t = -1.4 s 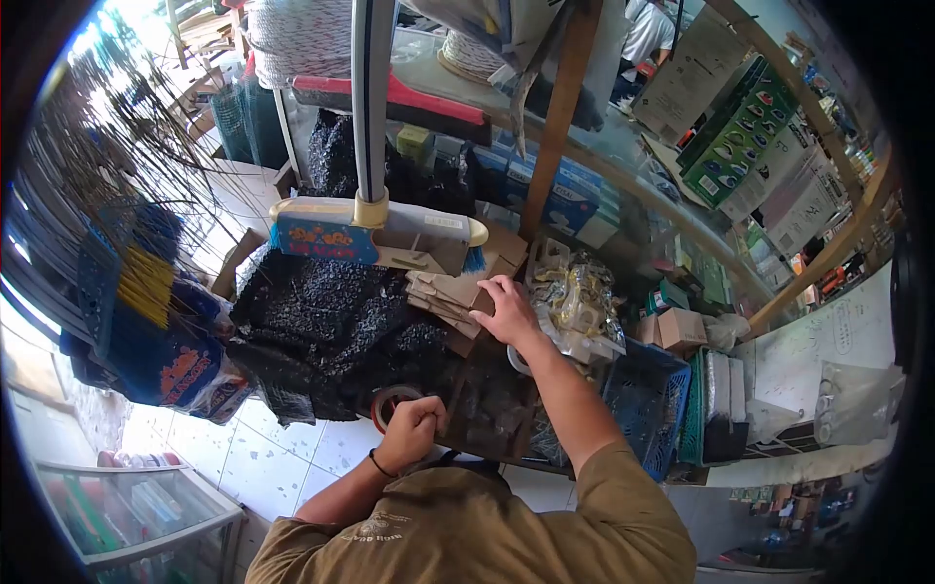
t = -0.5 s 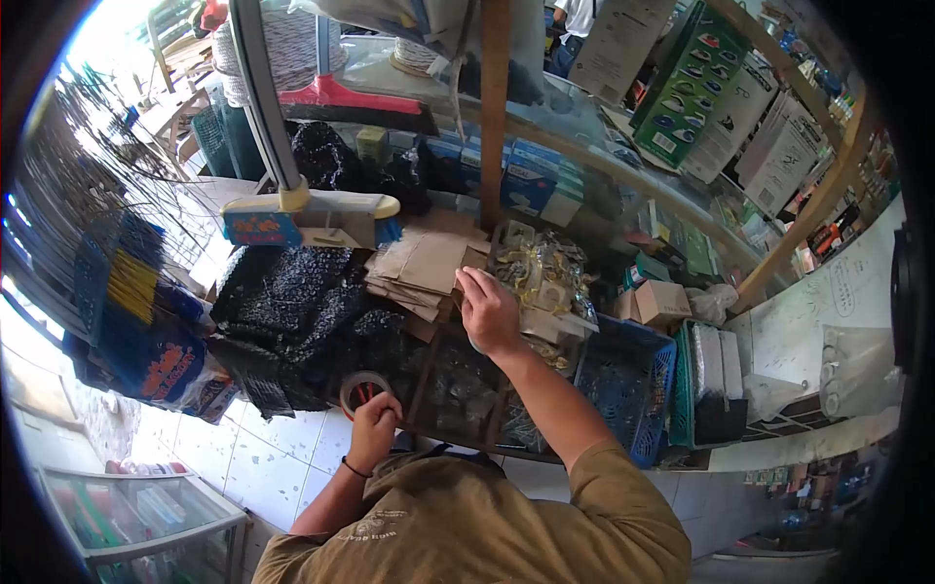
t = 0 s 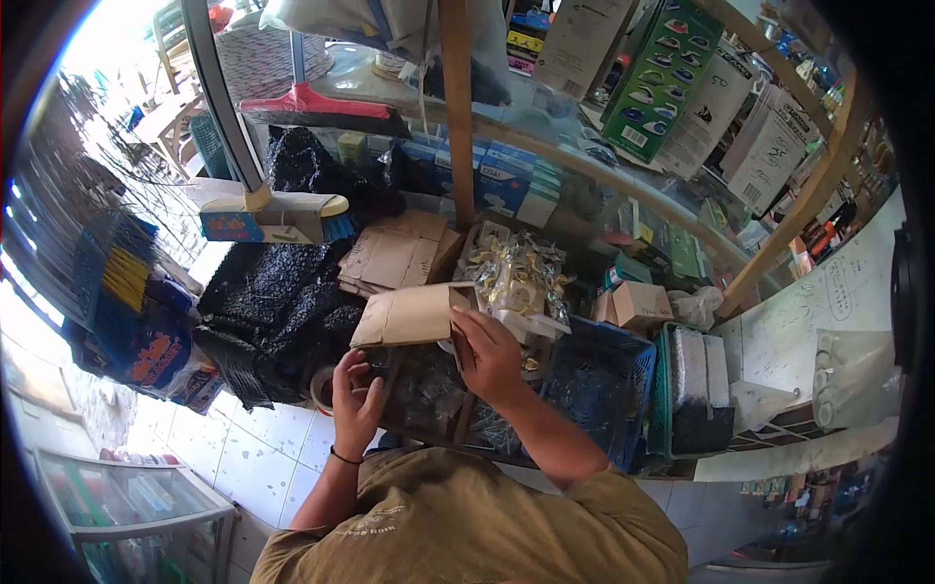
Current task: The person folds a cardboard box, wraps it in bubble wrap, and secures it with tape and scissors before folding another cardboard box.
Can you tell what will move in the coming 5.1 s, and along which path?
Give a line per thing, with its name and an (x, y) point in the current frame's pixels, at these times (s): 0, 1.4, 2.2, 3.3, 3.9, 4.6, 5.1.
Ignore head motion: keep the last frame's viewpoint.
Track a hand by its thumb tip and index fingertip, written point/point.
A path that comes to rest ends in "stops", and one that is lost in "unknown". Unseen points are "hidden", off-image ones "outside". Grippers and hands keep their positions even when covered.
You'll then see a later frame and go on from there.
small brown cardboard box: (412, 315) (449, 430) (456, 434) (443, 438) (448, 437) (464, 419) (476, 409)
left hand: (378, 382)/(362, 355) (422, 422)/(422, 421) (432, 425)/(435, 425) (422, 428)/(431, 420) (430, 425)/(440, 422) (420, 398)/(433, 409) (424, 405)/(434, 401)
right hand: (456, 333)/(455, 313) (490, 426)/(486, 406) (495, 425)/(490, 431) (485, 428)/(478, 419) (481, 429)/(470, 423) (469, 434)/(466, 420) (461, 447)/(470, 428)

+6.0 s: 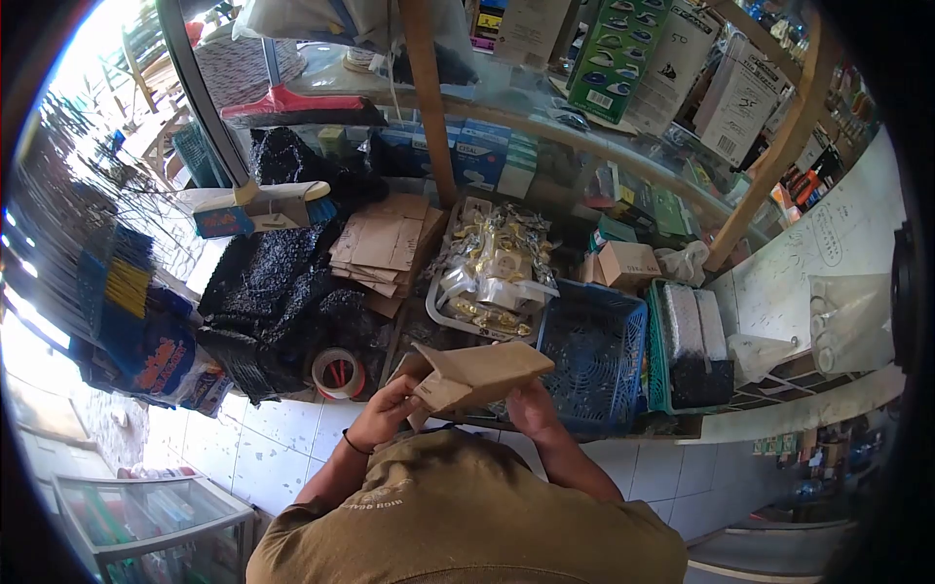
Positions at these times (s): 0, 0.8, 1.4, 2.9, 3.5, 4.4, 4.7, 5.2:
small brown cardboard box: (475, 375) (472, 366) (463, 360) (464, 388) (462, 390) (449, 384) (451, 375) (451, 369)
left hand: (416, 400)/(425, 393) (424, 386)/(428, 372) (417, 375)/(420, 355) (430, 377)/(437, 382) (431, 384)/(440, 377) (418, 431)/(430, 399) (414, 408)/(428, 388) (417, 397)/(430, 379)
right hand: (511, 389)/(504, 360) (510, 382)/(499, 368) (498, 370)/(496, 348) (495, 375)/(482, 376) (499, 377)/(487, 389) (477, 423)/(470, 411) (480, 410)/(469, 399) (471, 405)/(469, 387)

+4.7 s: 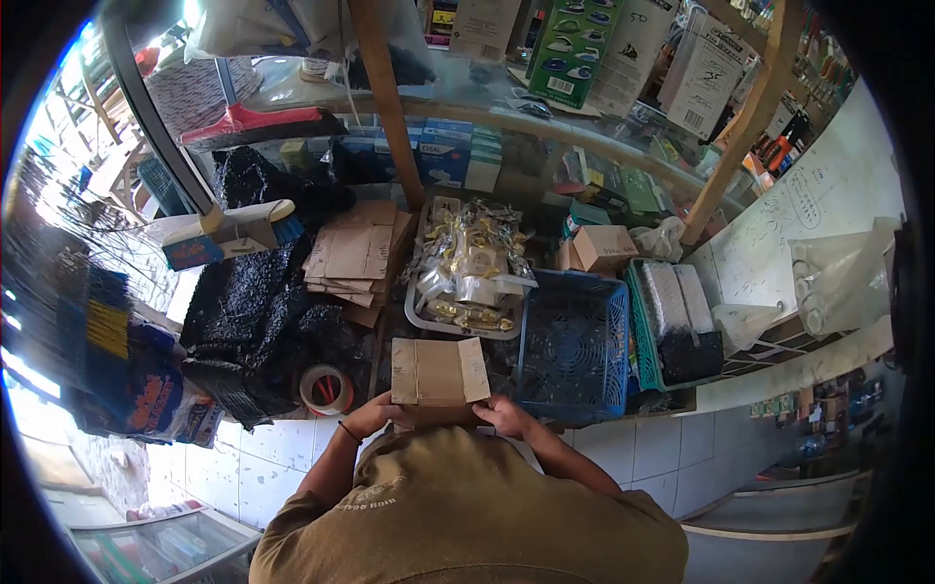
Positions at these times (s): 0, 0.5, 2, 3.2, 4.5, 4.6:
small brown cardboard box: (438, 378) (437, 372) (457, 385) (454, 392) stops
left hand: (406, 416)/(417, 395) (408, 405)/(419, 385) (418, 417)/(427, 404) (418, 374)/(431, 375) (430, 378)/(432, 369) (431, 381)/(432, 369)
right hand: (472, 409)/(459, 400) (463, 405)/(458, 388) (495, 371)/(478, 373) (486, 386)/(474, 378) (491, 370)/(479, 374) (490, 373)/(476, 375)

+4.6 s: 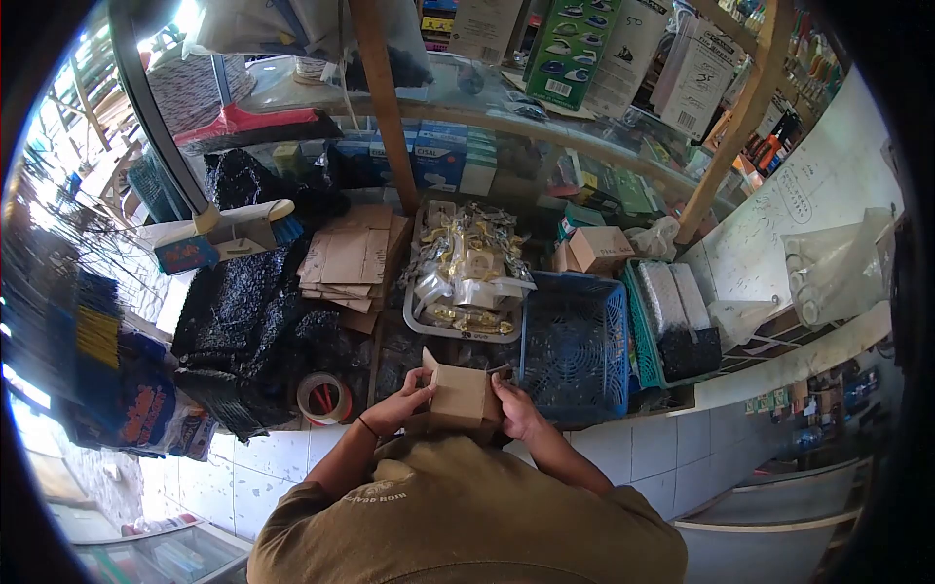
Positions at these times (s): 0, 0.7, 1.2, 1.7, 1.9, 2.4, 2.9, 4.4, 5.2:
left hand: (433, 386)/(433, 374) (438, 396)/(436, 381) (435, 391)/(438, 381) (432, 390)/(432, 380) (431, 390)/(432, 386) (432, 389)/(434, 387) (433, 393)/(441, 392) (436, 390)/(420, 366) (411, 431)/(438, 394)
right hand: (492, 376)/(477, 379) (493, 427)/(480, 411) (499, 392)/(479, 404) (484, 439)/(474, 429) (483, 426)/(472, 429) (486, 408)/(483, 400) (495, 402)/(507, 384) (487, 396)/(495, 378) (490, 397)/(497, 382)

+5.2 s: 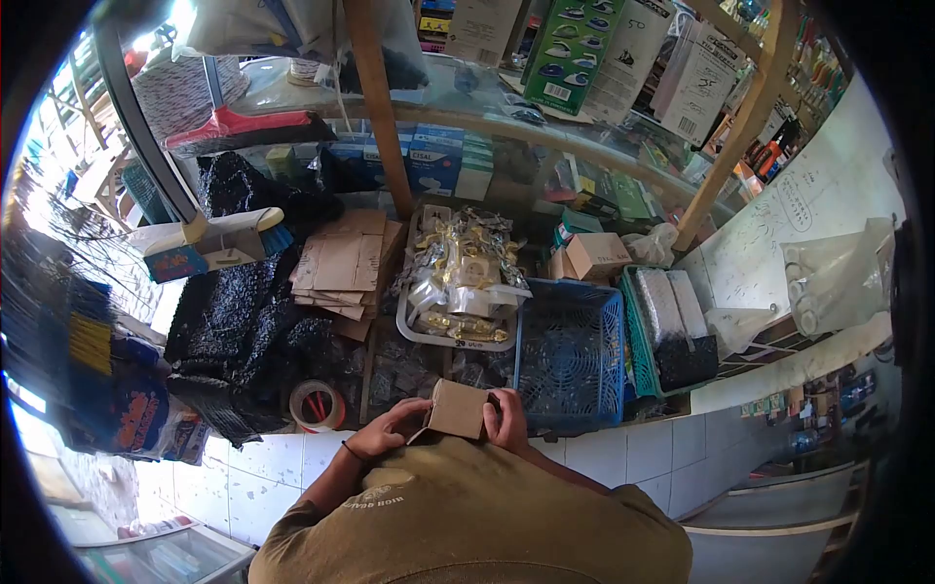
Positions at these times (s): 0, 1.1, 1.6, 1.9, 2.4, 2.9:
small brown cardboard box: (457, 409) (456, 411) (448, 401) (450, 400) (445, 381) (443, 382)
left hand: (404, 441)/(432, 404) (442, 443)/(435, 382) (446, 427)/(426, 370) (445, 420)/(419, 365) (453, 417)/(430, 361) (448, 418)/(436, 367)
right hand: (484, 407)/(491, 391) (490, 400)/(489, 386) (474, 399)/(480, 367) (472, 392)/(474, 365) (482, 367)/(450, 366) (468, 373)/(447, 371)

